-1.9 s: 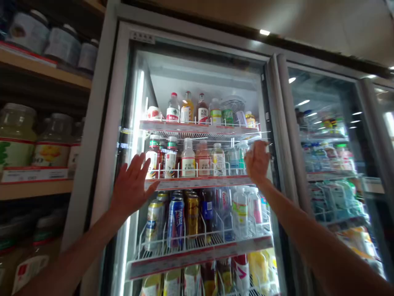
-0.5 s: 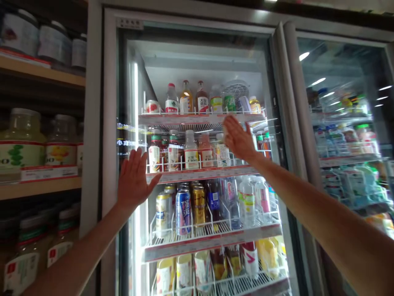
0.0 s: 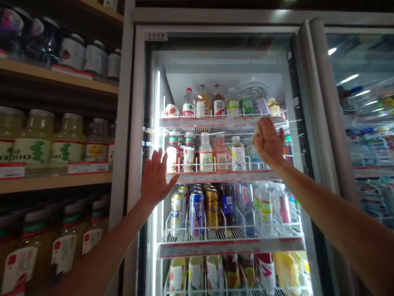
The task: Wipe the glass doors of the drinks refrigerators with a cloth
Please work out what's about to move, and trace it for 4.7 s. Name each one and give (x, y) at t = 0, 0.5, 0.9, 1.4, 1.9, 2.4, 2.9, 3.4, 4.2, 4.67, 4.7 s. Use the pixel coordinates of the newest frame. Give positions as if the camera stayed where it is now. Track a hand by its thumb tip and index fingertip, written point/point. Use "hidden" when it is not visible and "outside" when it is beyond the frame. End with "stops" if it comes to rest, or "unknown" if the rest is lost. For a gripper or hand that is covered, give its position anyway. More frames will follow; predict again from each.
small beige cloth: (258, 134) (263, 145) (257, 159) (221, 163) (279, 170) (286, 163) (235, 170) (248, 170) (256, 156) (243, 150) (236, 149)
left hand: (178, 174)/(166, 152) (178, 174)/(169, 152) (189, 175)/(180, 155) (187, 176)/(180, 156) (208, 184)/(204, 166) (207, 184)/(204, 166) (209, 185)/(203, 166) (203, 185)/(197, 166) (193, 184)/(184, 166) (183, 187)/(178, 167) (182, 187)/(176, 167)
right hand: (249, 138)/(249, 124) (250, 156)/(254, 138) (252, 161)/(257, 143) (231, 174)/(229, 157) (272, 176)/(276, 160) (273, 171)/(278, 154) (245, 179)/(242, 162) (251, 176)/(250, 159) (253, 164)/(256, 146) (228, 162)/(233, 144) (224, 162)/(229, 144)

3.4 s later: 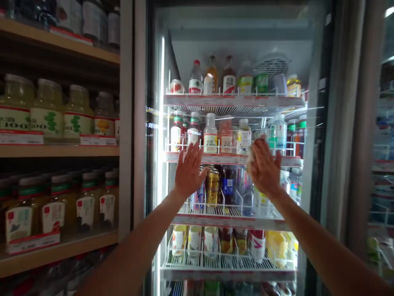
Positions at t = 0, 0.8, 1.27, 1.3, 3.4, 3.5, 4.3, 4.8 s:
small beige cloth: (253, 154) (264, 140) (250, 132) (243, 131) (179, 122) (226, 138) (233, 134) (215, 129)
left hand: (206, 165)/(201, 145) (195, 163)/(187, 144) (186, 165)/(181, 145) (184, 165)/(180, 145) (193, 137)/(190, 126) (213, 149)/(216, 139) (216, 143)/(219, 131) (220, 144)/(221, 132)
right hand: (256, 159)/(257, 142) (259, 148)/(265, 129) (233, 144)/(241, 125) (229, 144)/(236, 125) unknown

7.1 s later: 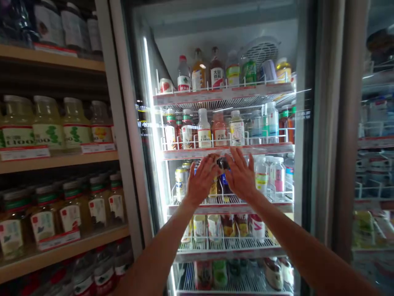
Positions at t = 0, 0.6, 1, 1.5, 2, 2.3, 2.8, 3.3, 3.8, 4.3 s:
small beige cloth: (214, 160) (173, 161) (187, 157) (203, 154) (183, 171) (159, 176) (181, 171) (205, 164) (210, 151) (175, 130)
left hand: (202, 172)/(207, 162) (194, 174)/(191, 162) (207, 169)/(204, 157) (225, 168)/(224, 155) (196, 185)/(195, 173) (181, 186)/(179, 174) (194, 186)/(196, 174) (201, 177)/(205, 166) (200, 162)/(205, 151) (188, 146)/(188, 134)
right hand: (229, 169)/(229, 152) (261, 172)/(263, 156) (275, 172)/(280, 154) unknown

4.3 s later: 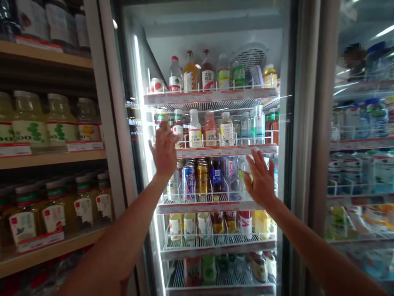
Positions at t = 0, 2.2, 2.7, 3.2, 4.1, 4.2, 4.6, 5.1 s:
small beige cloth: (165, 129) hidden (271, 117) (248, 141) (220, 169) (245, 162) (247, 167) (280, 176)
left hand: (178, 145)/(178, 134) (174, 155)/(161, 137) (174, 155)/(162, 137) (195, 173)/(186, 158) (196, 173)/(186, 158) unknown

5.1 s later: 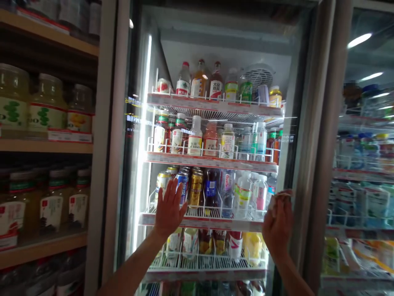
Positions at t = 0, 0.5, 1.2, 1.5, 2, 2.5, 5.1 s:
small beige cloth: (280, 198) (264, 205) (281, 156) (284, 147) (249, 131) (222, 123) (247, 132)
left hand: (185, 200)/(182, 184) (184, 199)/(182, 184) (180, 171)/(173, 152) (180, 171)/(173, 153) (174, 164)/(169, 145) (169, 152)/(163, 133) (173, 152)/(166, 132)
right hand: (260, 213)/(269, 201) (255, 226)/(263, 213) (265, 171)/(275, 156) (267, 161)/(273, 145) (244, 148)/(248, 130) (228, 135)/(225, 117) (275, 136)/(264, 126)

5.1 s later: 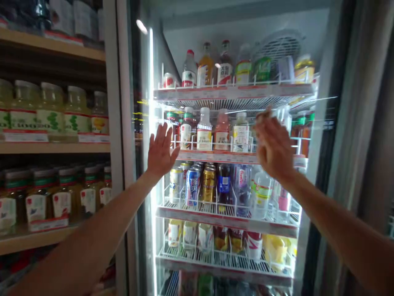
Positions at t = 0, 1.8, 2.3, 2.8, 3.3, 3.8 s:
small beige cloth: (263, 120) (259, 130) (232, 179) (245, 171) (246, 190) hidden
left hand: (179, 149)/(171, 128) (188, 166)/(179, 145) (187, 166)/(179, 145) (191, 191)/(185, 174) (192, 198)/(188, 181) (183, 205)/(185, 193)
right hand: (302, 122)/(286, 111) (251, 155)/(253, 133) (240, 186)/(229, 173) (249, 194)/(239, 180) (243, 222)/(238, 208) (253, 267)/(238, 251)

